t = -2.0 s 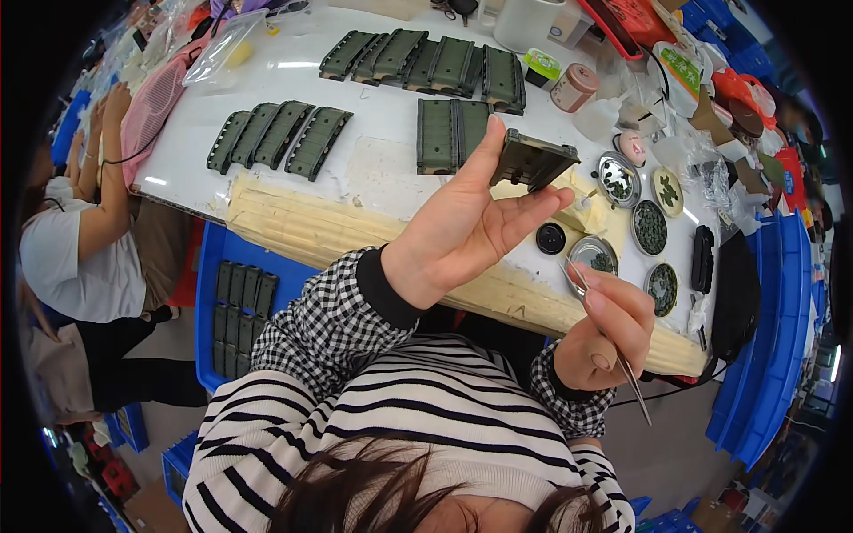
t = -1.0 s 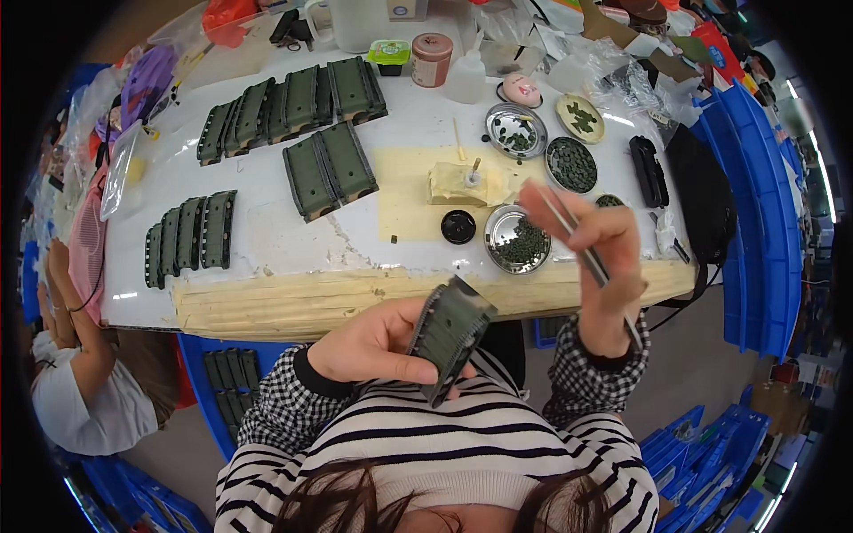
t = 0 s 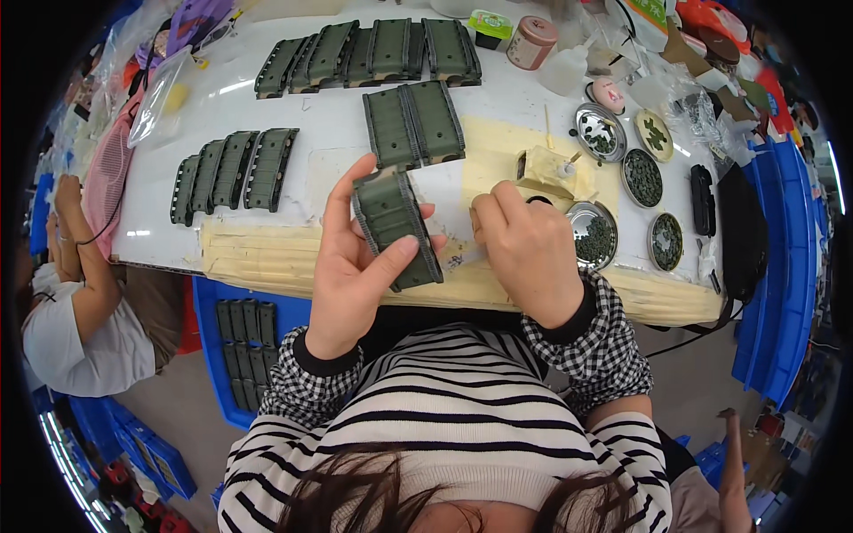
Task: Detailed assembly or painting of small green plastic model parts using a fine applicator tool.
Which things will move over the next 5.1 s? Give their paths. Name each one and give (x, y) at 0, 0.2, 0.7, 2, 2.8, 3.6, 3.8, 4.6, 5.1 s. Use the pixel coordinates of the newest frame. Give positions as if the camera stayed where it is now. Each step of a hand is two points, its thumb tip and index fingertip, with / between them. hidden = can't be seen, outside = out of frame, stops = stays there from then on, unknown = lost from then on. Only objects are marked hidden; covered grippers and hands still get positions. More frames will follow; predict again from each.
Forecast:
green camouflage model tank hull: (396, 227) (441, 252) (471, 261) (478, 268) (477, 265) (480, 269) (480, 271) (483, 273) (468, 284)
metal tweezers: (560, 275) (564, 273) (535, 299) (557, 320) (567, 324) (570, 328) (569, 321) (553, 326) (624, 322)
tiny green plastic part: (482, 216) (485, 218) (499, 221) (508, 231) (511, 232) (512, 241) (514, 242) hidden hidden
left hand: (414, 241)/(378, 161) (451, 278)/(421, 178) (470, 289)/(462, 197) (481, 297)/(478, 211) (491, 289)/(488, 208) (484, 293)/(486, 217) (485, 297)/(488, 219) (488, 299)/(485, 218) (466, 270)/(488, 227)
right hand: (493, 227)/(495, 224) (504, 232)/(505, 214) (520, 240)/(516, 216) (531, 261)/(523, 231) (532, 260)/(536, 228) (538, 272)/(529, 238) (537, 263)/(531, 236) (537, 269)/(524, 235) (572, 282)/(580, 248)

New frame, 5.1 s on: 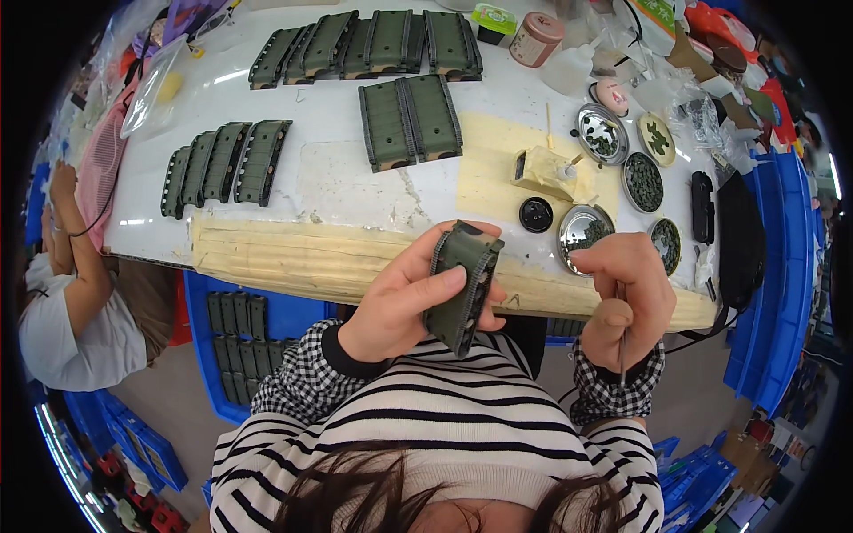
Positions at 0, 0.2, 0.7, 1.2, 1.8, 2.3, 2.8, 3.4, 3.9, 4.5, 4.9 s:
green camouflage model tank hull: (462, 286) (458, 289) (475, 277) (472, 271) (485, 271) (471, 278) (482, 273) (488, 268) (495, 265) (485, 257) (480, 261)
metal tweezers: (621, 333) (658, 312) (687, 271) (675, 247) (681, 294) (558, 317) (555, 333) (537, 343) (531, 342) (606, 320) (535, 353)
left hand: (460, 272)/(485, 227) (450, 258)/(487, 231) (475, 270)/(489, 238) (477, 268)/(480, 237) (486, 281)/(489, 248) (488, 293)/(497, 246) (480, 289)/(499, 235) (484, 284)/(504, 224) (485, 287)/(501, 224) (485, 275)/(497, 231) (478, 275)/(498, 232)
right hand: (570, 290)/(580, 254) (628, 258)/(629, 244) (676, 256)/(680, 252) (668, 244)/(672, 241) (644, 253)/(651, 238) (499, 256)/(504, 239) (508, 256)/(515, 243) (508, 263)/(508, 239) (521, 273)/(506, 240) (545, 260)/(554, 235) (503, 283)/(498, 245)

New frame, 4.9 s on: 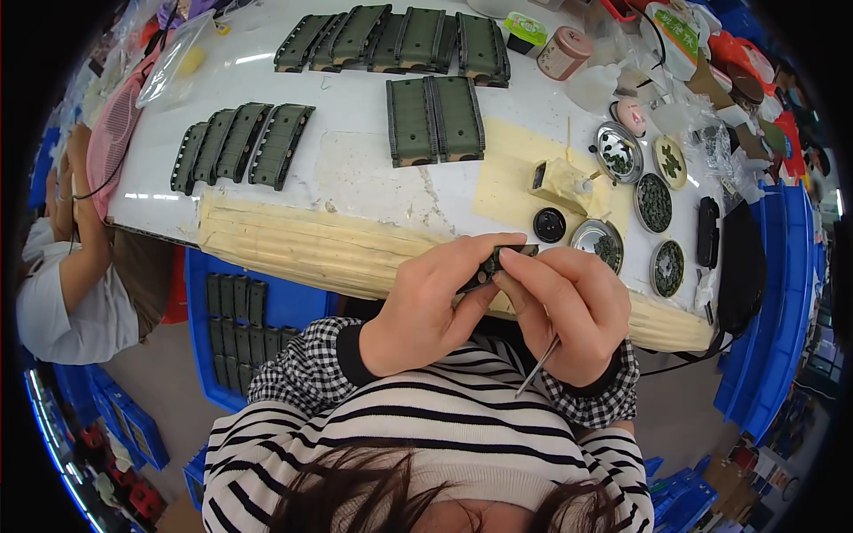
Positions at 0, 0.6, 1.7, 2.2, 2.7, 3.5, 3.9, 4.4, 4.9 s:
green camouflage model tank hull: (494, 265) (493, 261) (492, 297) (491, 273) (487, 266) (486, 272) (479, 260) (483, 265) (483, 272)
metal tweezers: (542, 360) (655, 266) (637, 288) (655, 249) (643, 312) (645, 294) (603, 231) (582, 325) (580, 331)
fine glue applicator needle: (593, 176) (593, 176) (570, 232) (615, 187) (588, 239) (580, 233) (594, 177) stops
left hand: (491, 279)/(515, 238) (499, 255)/(509, 234) (498, 227)/(542, 259) (474, 218)/(521, 216) (505, 289)/(524, 217) (512, 295)/(528, 224) (504, 282)/(520, 212) (506, 287)/(525, 215) (504, 291)/(521, 223)
right hand: (516, 288)/(517, 251) (612, 223)/(624, 195) (595, 238)/(584, 224) (629, 193)/(629, 188) (607, 237)/(609, 223) (604, 222)/(603, 214) (592, 193)/(604, 173) (530, 263)/(535, 239) (529, 269)/(533, 247)

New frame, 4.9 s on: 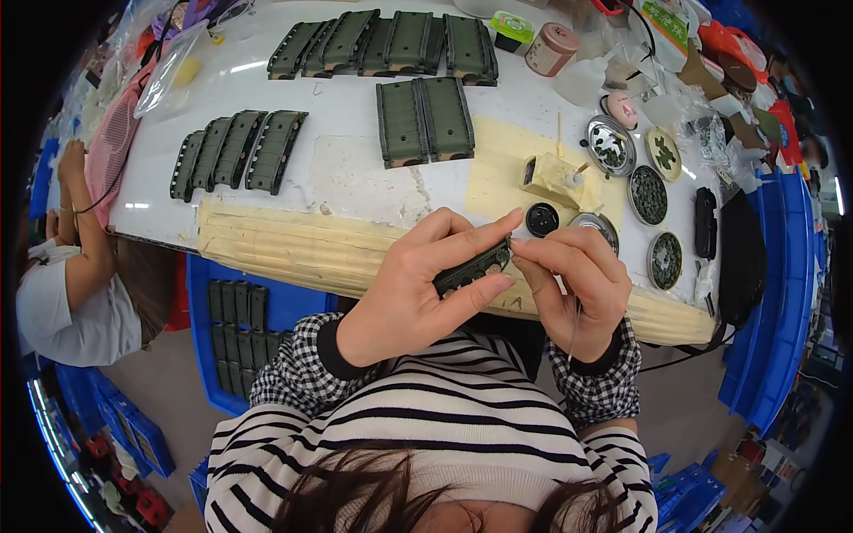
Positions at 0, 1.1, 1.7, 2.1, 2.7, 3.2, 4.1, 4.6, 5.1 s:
green camouflage model tank hull: (475, 268) (492, 263) (482, 262) (311, 163) (471, 229) (470, 232) (277, 183) (291, 172) (307, 161)
green camouflage model tank hull: (403, 123) (403, 123) (403, 123) (403, 123) (403, 123) (403, 123) (403, 123) (335, 117) (439, 216)
metal tweezers: (574, 324) (590, 323) (591, 319) (605, 310) (546, 310) (546, 311) (650, 295) (634, 275) (625, 274)
left hand: (496, 286)/(511, 218) (449, 226)/(519, 217) (450, 237)/(509, 213) (345, 172)/(310, 136) (431, 250)/(467, 189) (424, 254)/(471, 195) (389, 111)/(357, 123) (315, 106)/(312, 97) (439, 205)/(441, 161)
right hand: (521, 263)/(523, 241) (516, 280)/(543, 234) (520, 279)/(550, 230) (552, 268)/(564, 240) (499, 253)/(499, 208) (497, 247)/(494, 212) (721, 341)/(637, 248) (604, 263)/(604, 249) (596, 255)/(597, 245)

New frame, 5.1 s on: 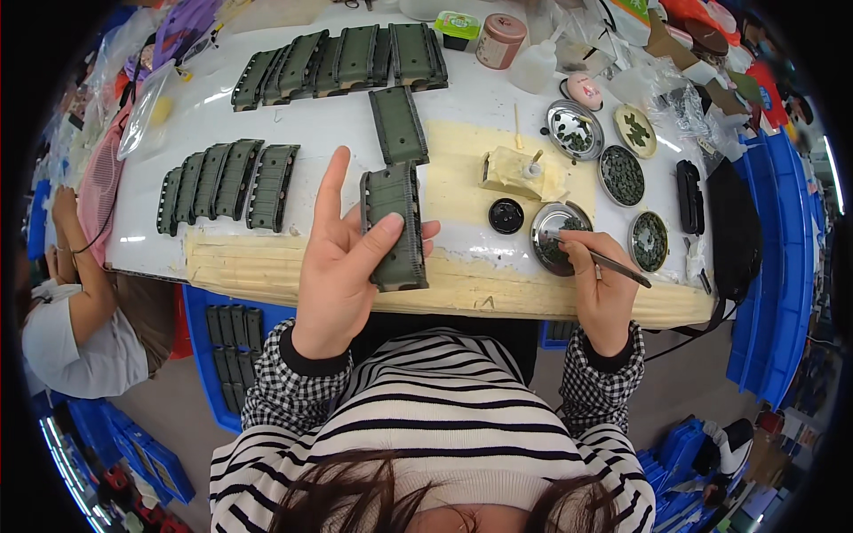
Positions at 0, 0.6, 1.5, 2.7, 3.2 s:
green camouflage model tank hull: (393, 227) (435, 252) (442, 257) (475, 286) (475, 284)
metal tweezers: (602, 261) (605, 255) (608, 246) (573, 301) (570, 287)
left hand: (391, 215)/(393, 171) (435, 249)/(448, 253) (443, 251)/(454, 258) (456, 245)/(469, 282) (459, 248)/(472, 286)

